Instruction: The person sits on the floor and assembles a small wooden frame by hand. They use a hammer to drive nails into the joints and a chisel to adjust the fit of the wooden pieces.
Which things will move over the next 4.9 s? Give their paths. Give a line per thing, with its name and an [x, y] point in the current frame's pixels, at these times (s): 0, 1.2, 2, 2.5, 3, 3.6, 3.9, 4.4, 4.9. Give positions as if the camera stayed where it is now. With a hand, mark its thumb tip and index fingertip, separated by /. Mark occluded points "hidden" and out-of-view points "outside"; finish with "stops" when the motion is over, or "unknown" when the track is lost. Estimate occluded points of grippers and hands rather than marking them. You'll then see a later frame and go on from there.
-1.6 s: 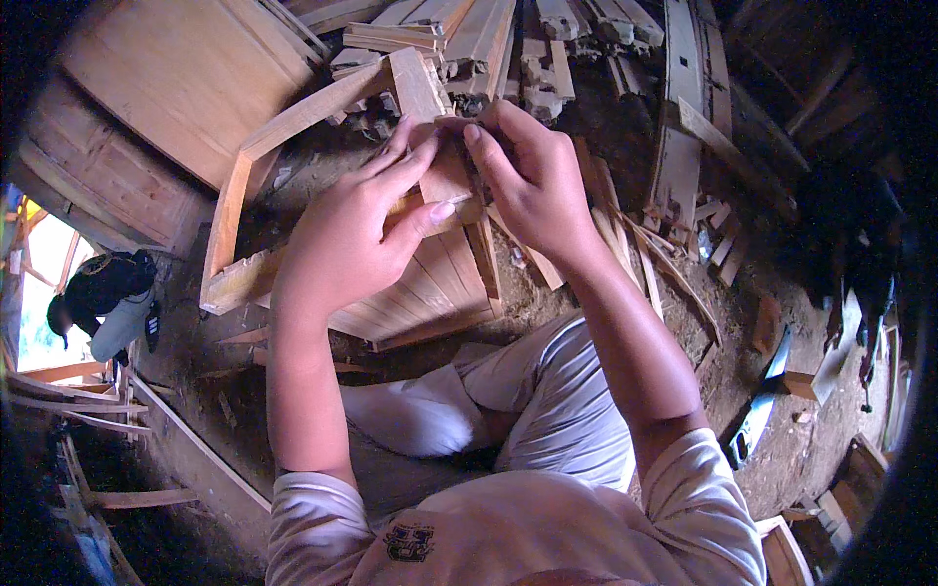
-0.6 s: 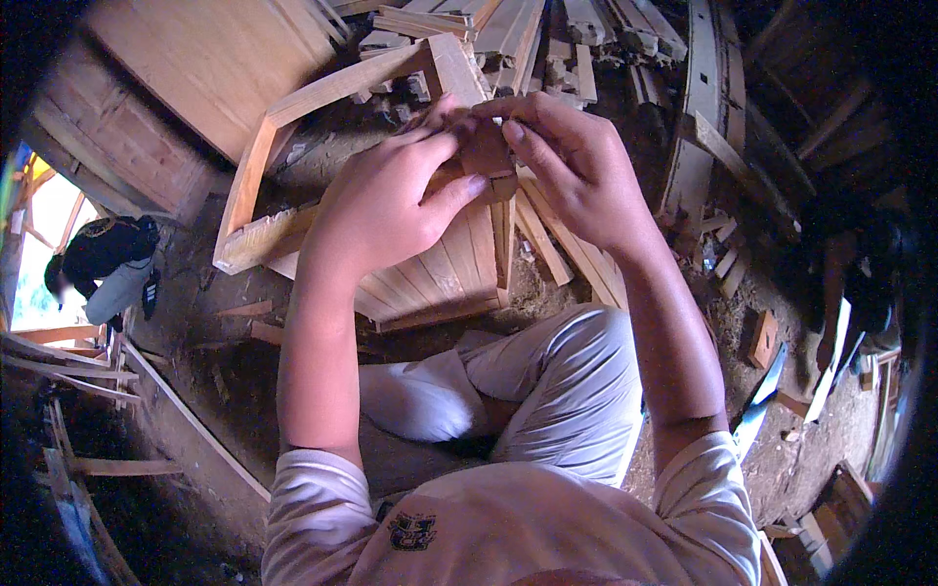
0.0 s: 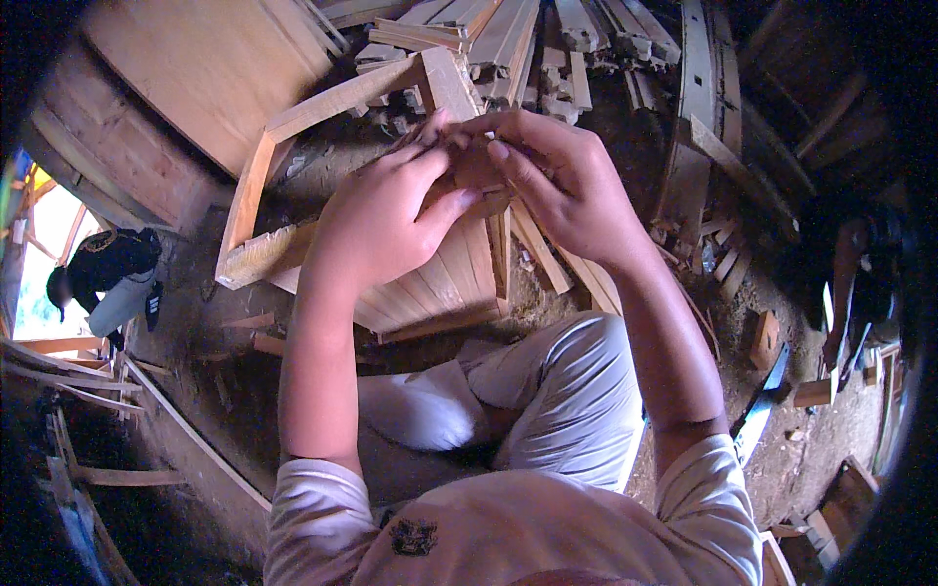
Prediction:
small metal nail: [485, 138] [501, 151] [502, 172] [505, 176] [505, 173] [503, 160] [494, 147] [502, 168] [500, 155]
left hand: [466, 193]/[452, 166] [448, 149]/[475, 112] [452, 153]/[442, 115] [455, 153]/[446, 110] [459, 147]/[447, 113] [468, 148]/[455, 133] [453, 154]/[450, 135] [459, 158]/[440, 122] [455, 160]/[432, 128]
right hand: [495, 153]/[481, 136] [517, 147]/[512, 142] [512, 177]/[503, 157] [513, 172]/[507, 159] [518, 164]/[517, 164] [522, 161]/[517, 154] [506, 151]/[504, 143] [509, 147]/[497, 144] [511, 136]/[507, 142]

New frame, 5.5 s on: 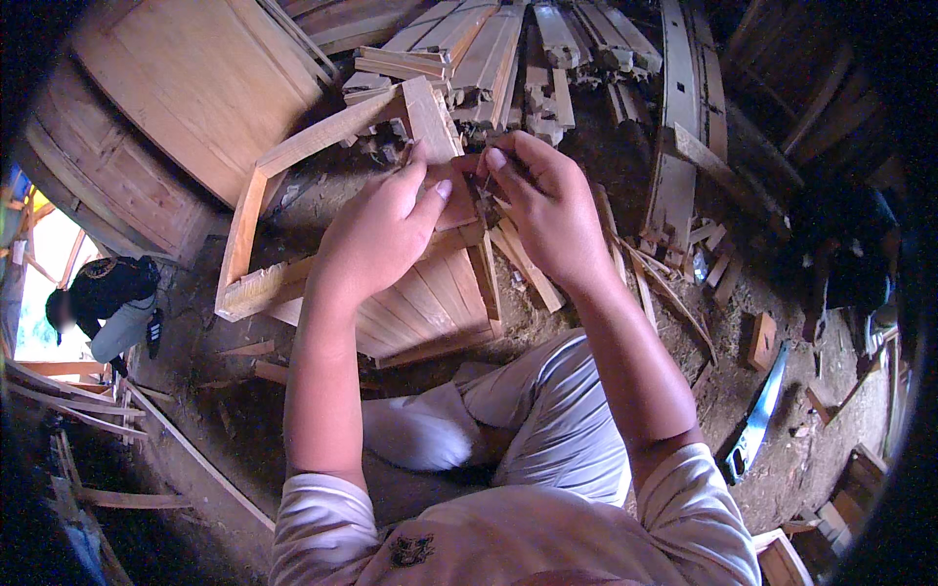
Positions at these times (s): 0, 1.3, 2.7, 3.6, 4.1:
small metal nail: [478, 179] [478, 182] [459, 177] stops
left hand: [439, 185]/[419, 155] [439, 183]/[419, 154] [433, 189]/[452, 148] [445, 194]/[451, 165] [440, 190]/[443, 163]
right hand: [487, 157]/[486, 162] [486, 162]/[483, 169] [467, 192]/[469, 181] [481, 199]/[477, 177] [480, 191]/[477, 170]

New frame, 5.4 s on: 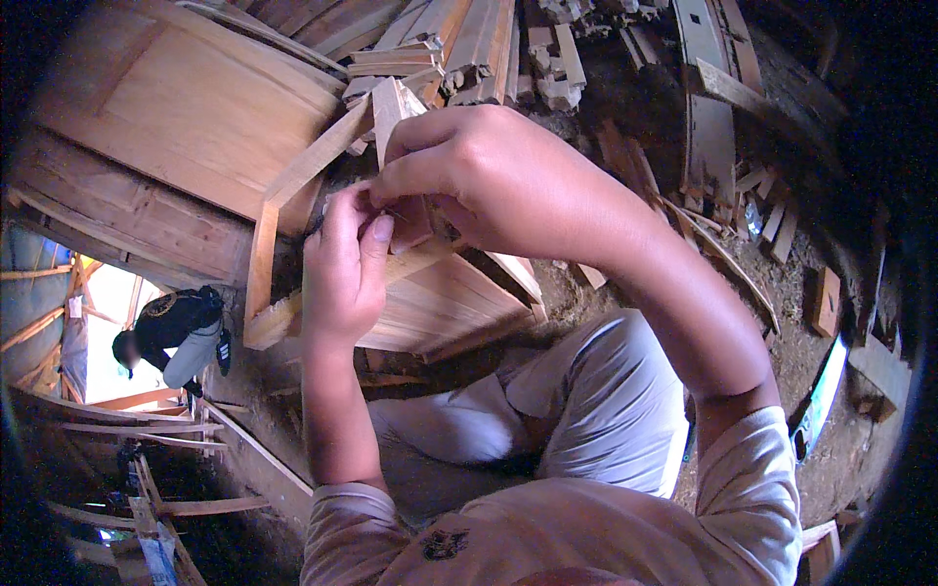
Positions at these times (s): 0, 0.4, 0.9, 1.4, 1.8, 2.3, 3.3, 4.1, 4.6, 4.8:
green-handled claw hammer: hidden hidden hidden hidden hidden hidden [712, 372] [731, 366] [592, 165] [524, 137]
small metal nail: hidden [396, 196] [406, 190] [393, 189] [396, 186] [402, 188] [413, 192] [423, 177] stops
left hand: [377, 211]/[378, 185] [392, 203]/[388, 187] [398, 194]/[395, 186] [400, 203]/[399, 178] [402, 203]/[398, 186] [413, 194]/[408, 182] [409, 194]/[402, 184] [422, 186]/[416, 178] [425, 184]/[417, 179] [417, 184]/[409, 182]
right hand: [421, 226]/[400, 190] [420, 203]/[410, 179] [430, 194]/[411, 173] [432, 239]/[405, 181] [423, 201]/[405, 177] [525, 137]/[494, 97] [704, 413]/[712, 411] [728, 404]/[734, 403] [709, 282]/[708, 228] [693, 248]/[673, 163]

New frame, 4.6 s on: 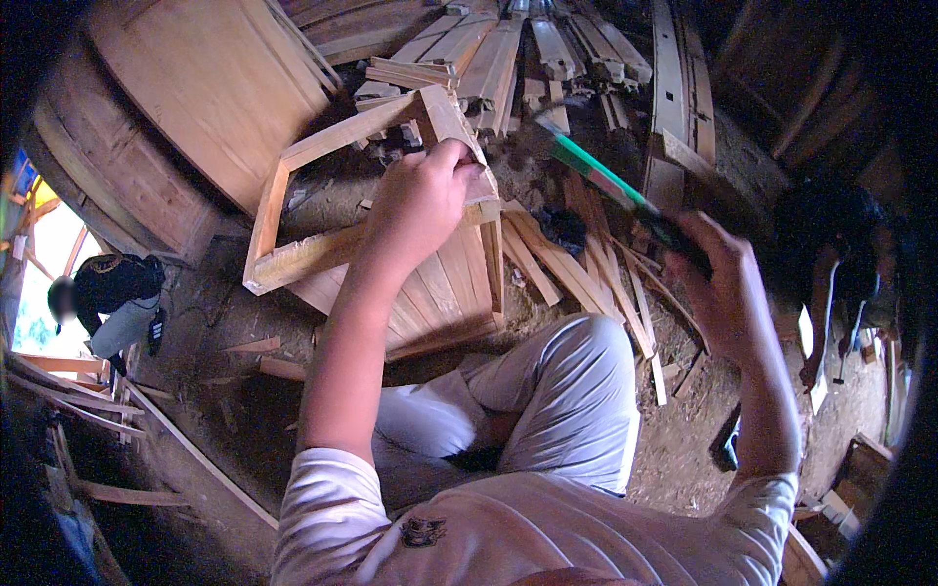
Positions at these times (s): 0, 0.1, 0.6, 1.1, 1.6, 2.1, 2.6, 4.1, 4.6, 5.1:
green-handled claw hammer: [604, 176] [576, 145] [551, 132] [553, 107] [555, 89] [542, 130] [550, 120] [663, 161] [620, 147] [583, 121]
left hand: [474, 167]/[464, 163] [469, 165]/[456, 164] [476, 167]/[468, 167] [472, 167]/[467, 169] [472, 166]/[464, 170] [471, 167]/[460, 172] [473, 168]/[463, 170] [448, 158]/[439, 134] [482, 229]/[494, 165] [481, 220]/[486, 169]
right hand: [674, 255]/[673, 222] [669, 224]/[662, 175] [659, 190]/[632, 135] [663, 183]/[637, 129] [663, 179]/[640, 124] [658, 188]/[632, 134] [665, 199]/[638, 144] [717, 252]/[717, 205] [694, 248]/[691, 210] [665, 208]/[660, 163]

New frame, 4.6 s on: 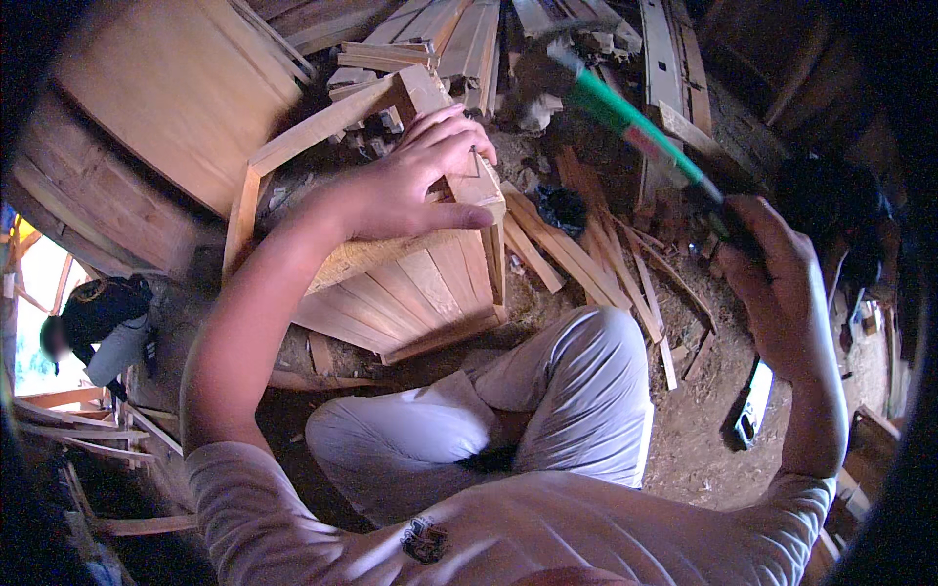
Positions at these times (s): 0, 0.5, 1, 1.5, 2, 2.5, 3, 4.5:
green-handled claw hammer: [642, 135] [600, 105] [577, 91] [590, 63] [576, 122] [680, 12] [567, 74] outside
right hand: [726, 255]/[721, 209] [699, 212]/[691, 157] [687, 208]/[677, 151] [704, 196]/[697, 140] [701, 198]/[694, 138] [733, 139]/[730, 93] [708, 136]/[690, 72] [744, 88]/[730, 55]

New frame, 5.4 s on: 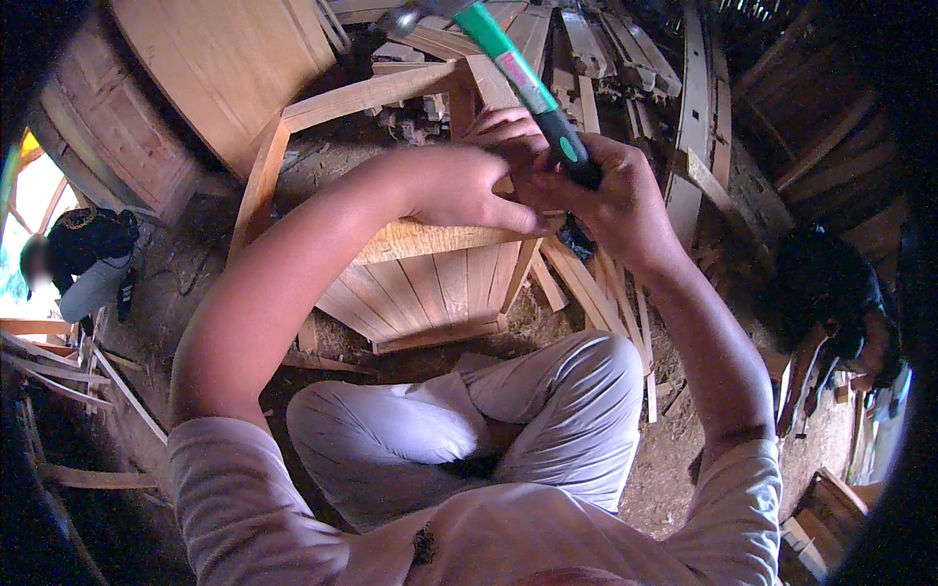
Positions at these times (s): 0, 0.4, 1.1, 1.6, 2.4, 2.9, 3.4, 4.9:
green-handled claw hammer: [513, 67] [543, 72] [533, 66] [669, 149] [737, 65] [701, 91] [768, 54] [659, 153]
left hand: [534, 237]/[534, 187] [535, 228]/[546, 180] [533, 233]/[549, 169] [546, 227]/[544, 168] [546, 230]/[547, 164] [548, 228]/[549, 165] [545, 225]/[543, 170] [523, 226]/[534, 169]
right hand: [536, 186]/[542, 172] [543, 184]/[542, 170] [604, 178]/[593, 150] [739, 270]/[736, 216] [787, 190]/[783, 139] [804, 189]/[801, 143] [781, 230]/[774, 169] [747, 257]/[735, 196]

